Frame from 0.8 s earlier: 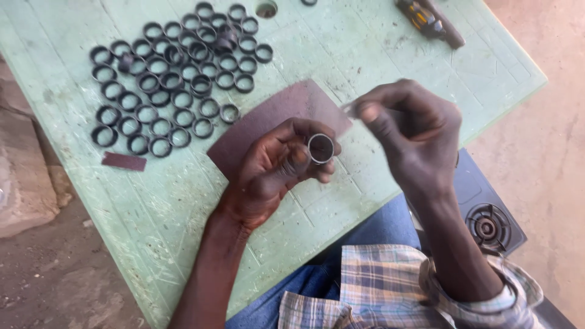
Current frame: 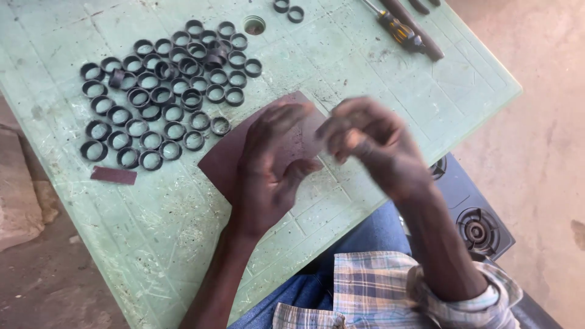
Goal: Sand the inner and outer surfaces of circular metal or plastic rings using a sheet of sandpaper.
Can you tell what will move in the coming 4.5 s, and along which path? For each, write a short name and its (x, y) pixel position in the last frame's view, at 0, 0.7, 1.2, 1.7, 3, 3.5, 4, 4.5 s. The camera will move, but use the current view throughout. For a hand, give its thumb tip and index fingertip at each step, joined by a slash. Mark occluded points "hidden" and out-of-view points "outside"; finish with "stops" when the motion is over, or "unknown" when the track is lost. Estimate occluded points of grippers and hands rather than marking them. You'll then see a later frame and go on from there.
black plastic ring: (310, 129) (310, 113) (313, 110) (315, 111) (320, 109) (323, 101) (321, 123) (315, 108)
left hand: (324, 161)/(312, 114) (300, 155)/(279, 115) (297, 151)/(278, 114) (299, 153)/(280, 113) (299, 152)/(279, 113) (302, 152)/(283, 113) (301, 151)/(283, 109) (301, 154)/(283, 115)
right hand: (348, 142)/(336, 120) (318, 118)/(308, 113) (315, 114)/(311, 106) (317, 117)/(316, 118) (332, 118)/(319, 114) (331, 107)/(318, 98) (323, 133)/(316, 119) (316, 116)/(310, 107)

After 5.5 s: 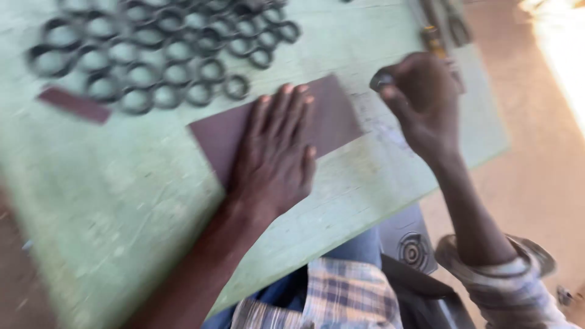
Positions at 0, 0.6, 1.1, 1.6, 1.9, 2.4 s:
black plastic ring: (382, 81) (343, 116) (339, 104) (326, 135) (381, 98) (341, 118)
left hand: (312, 140)/(303, 87) (316, 141)/(310, 88) (318, 141)/(310, 89) (314, 138)/(306, 86) (316, 139)/(308, 87) (320, 136)/(315, 82)
right hand: (381, 90)/(396, 76) (340, 128)/(339, 111) (351, 114)/(338, 100) (337, 148)/(325, 129) (387, 101)/(398, 84) (338, 130)/(338, 118)

